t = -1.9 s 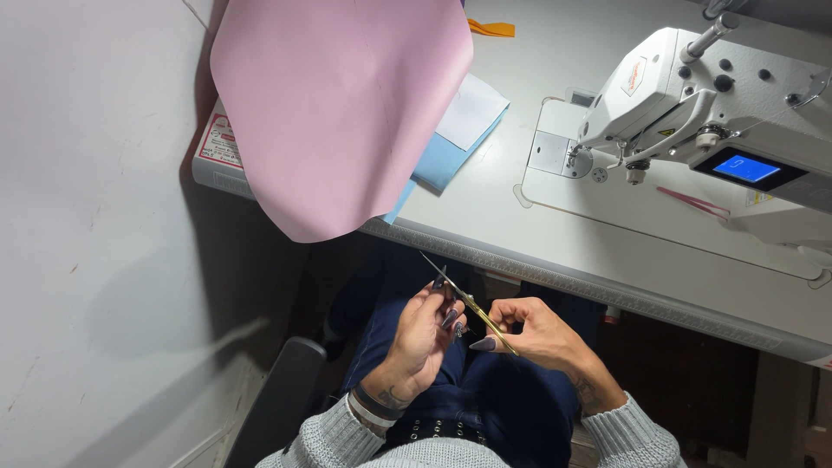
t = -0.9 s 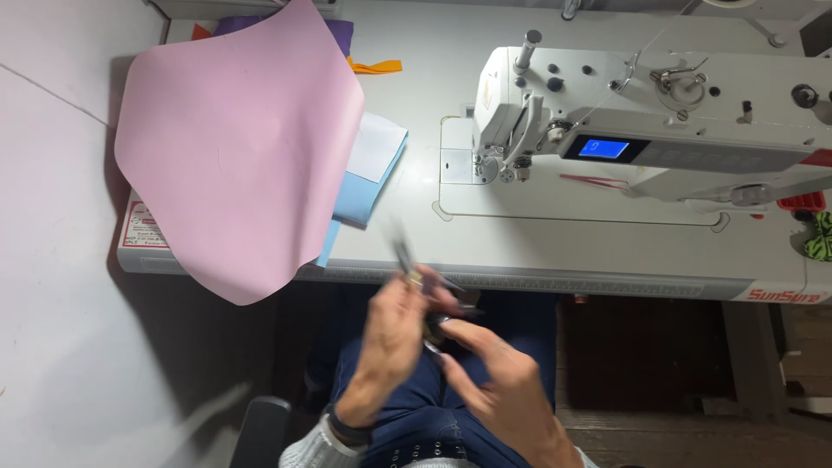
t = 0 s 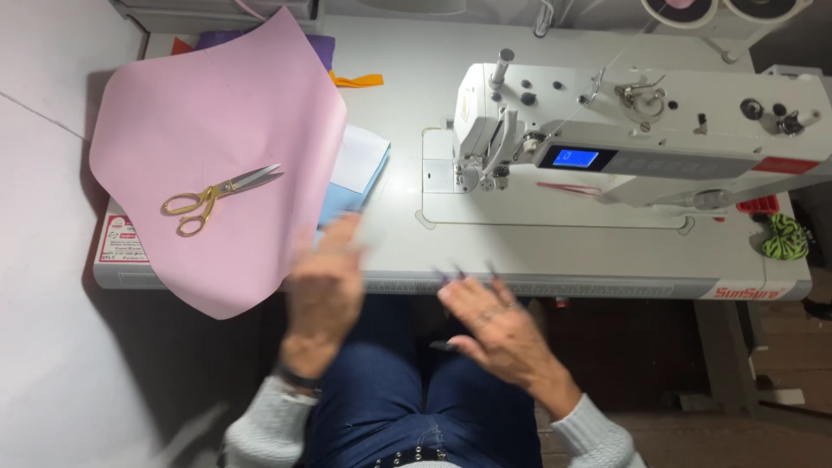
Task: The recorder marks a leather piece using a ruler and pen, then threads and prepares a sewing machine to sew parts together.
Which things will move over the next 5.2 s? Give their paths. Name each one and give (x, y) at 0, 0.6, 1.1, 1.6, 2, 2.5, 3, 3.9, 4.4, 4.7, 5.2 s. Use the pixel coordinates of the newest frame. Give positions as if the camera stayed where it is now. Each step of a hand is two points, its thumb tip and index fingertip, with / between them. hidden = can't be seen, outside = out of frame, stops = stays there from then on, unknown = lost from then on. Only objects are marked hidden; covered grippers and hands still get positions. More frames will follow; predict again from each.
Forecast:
pink tweezers: (569, 187) (569, 187) (569, 187) (569, 187) (569, 187) (569, 187) (583, 192) (487, 288) (480, 287) stops
left hand: (359, 247)/(355, 218) (437, 288)/(451, 273) (435, 310)/(448, 302) (435, 258)/(446, 238) (478, 270)/(487, 266) (459, 255)/(468, 254) (454, 257)/(462, 259) (479, 266)/(480, 263) stops
right hand: (448, 337)/(446, 286) (512, 245)/(506, 224) (460, 202)/(448, 193) (470, 291)/(456, 288) (509, 268)/(501, 259) (573, 186)/(571, 224) (575, 204)/(582, 217) (483, 316)/(469, 314) (475, 317)/(465, 308) stops

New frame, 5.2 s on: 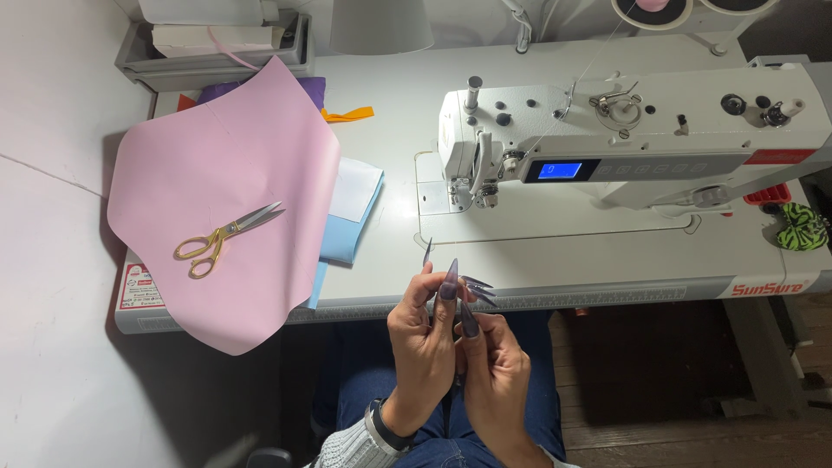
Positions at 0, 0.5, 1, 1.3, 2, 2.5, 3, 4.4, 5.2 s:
pink tweezers: (465, 307) (487, 244) (451, 199) (452, 202) (449, 201) (449, 201) (449, 200) (446, 202) (446, 212)
left hand: (461, 292)/(466, 287) (355, 270)/(369, 245) (389, 241)/(392, 227) (399, 245)/(395, 230) stops
right hand: (468, 330)/(457, 324) (500, 254)/(494, 264) (477, 206)/(486, 223) (481, 203)/(485, 218) (486, 200)/(488, 216) (486, 202)/(488, 217) (483, 200)/(486, 216) (482, 199)/(485, 216) (484, 208)/(485, 224)

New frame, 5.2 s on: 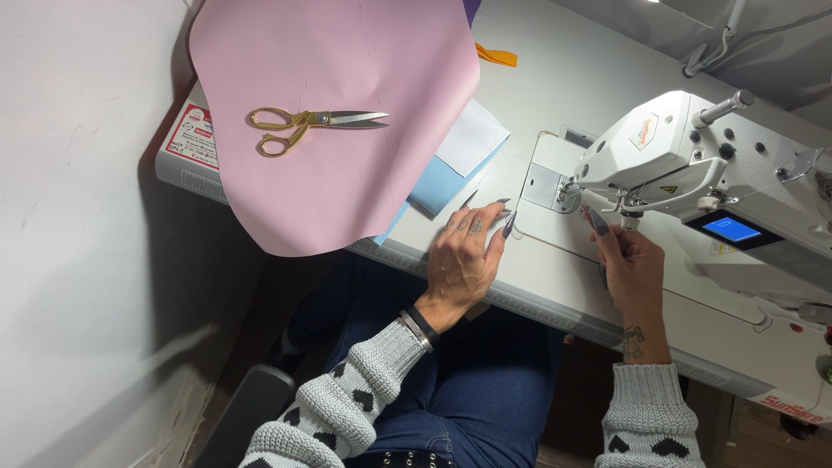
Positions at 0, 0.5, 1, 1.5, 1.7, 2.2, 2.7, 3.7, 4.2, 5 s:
pink tweezers: (593, 220) (624, 282) (650, 272) (604, 214) (603, 206) stops
left hand: (502, 227)/(503, 207) (552, 278)/(555, 224) (530, 259)/(548, 243) (496, 227)/(506, 214) stops
right hand: (601, 226)/(590, 241) (631, 286)/(619, 296) (655, 281)/(644, 282) (605, 221)/(609, 234) (605, 214)/(612, 234) (607, 211)/(617, 236) (607, 209)/(618, 233) (606, 210)/(616, 245) (609, 213)/(615, 242) (606, 215)/(613, 248)

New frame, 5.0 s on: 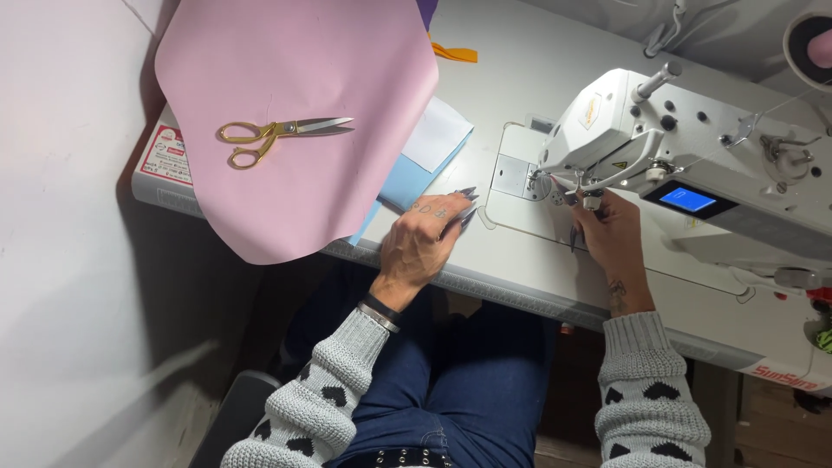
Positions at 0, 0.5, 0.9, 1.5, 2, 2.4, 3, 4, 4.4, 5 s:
pink tweezers: (567, 190) (568, 193) (589, 200) (551, 201) (548, 193) (548, 193) (547, 187) (537, 193) (539, 189) (564, 199)
right hand: (571, 199)/(580, 231) (570, 197)/(579, 233) (591, 215)/(586, 228) (558, 206)/(556, 208) (555, 199)/(552, 205) (557, 199)/(553, 206) (555, 197)/(553, 204) (544, 198)/(546, 202) (544, 197)/(546, 202) (569, 207)/(565, 216)

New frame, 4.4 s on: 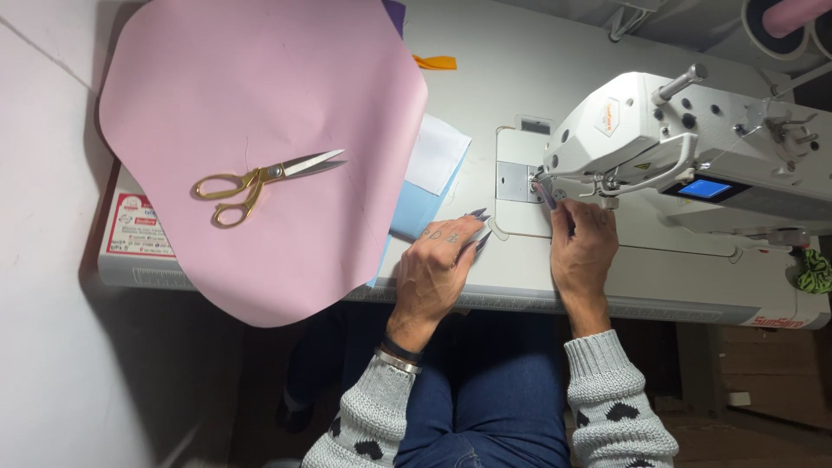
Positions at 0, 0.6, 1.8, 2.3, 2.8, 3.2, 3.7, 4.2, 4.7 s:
pink tweezers: (549, 195) (574, 200) (572, 196) (570, 194) (569, 195) stops
right hand: (556, 202)/(558, 207) (581, 208)/(576, 216) (579, 202)/(573, 216) (581, 205)/(576, 219) (581, 205)/(576, 216) (581, 206)/(575, 218) (578, 206)/(575, 219) stops

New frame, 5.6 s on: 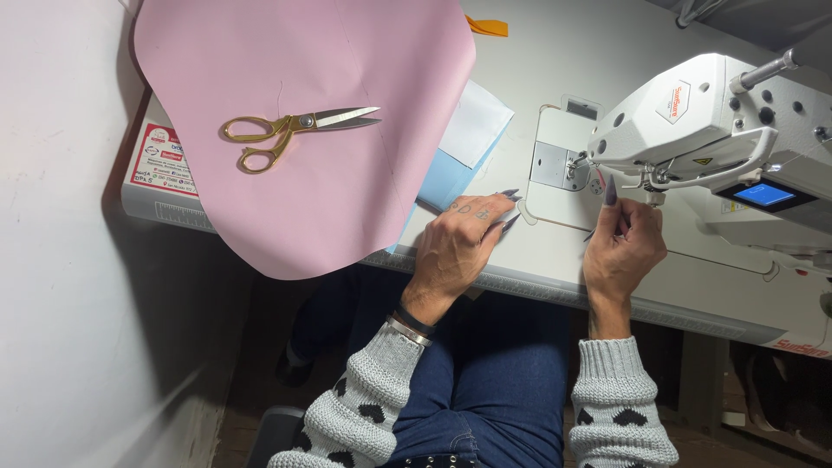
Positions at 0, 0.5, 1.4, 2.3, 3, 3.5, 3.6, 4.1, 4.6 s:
pink tweezers: (606, 189) (603, 188) (606, 191) (591, 264) (619, 269) (618, 275) (618, 271) (617, 265) (611, 260)
left hand: (501, 221)/(514, 205) (501, 221)/(515, 205) (501, 221)/(515, 205) (536, 266)/(543, 215) (594, 252)/(599, 243) (593, 247)/(597, 247) (594, 248)/(597, 248) (599, 249)/(602, 250) (604, 245)/(609, 243)
right hand: (615, 196)/(610, 209) (611, 195)/(608, 208) (609, 196)/(605, 211) (595, 264)/(587, 271) (621, 264)/(611, 273) (618, 271)/(613, 275) (619, 270)/(612, 275) (619, 264)/(606, 272) (614, 265)/(601, 271)

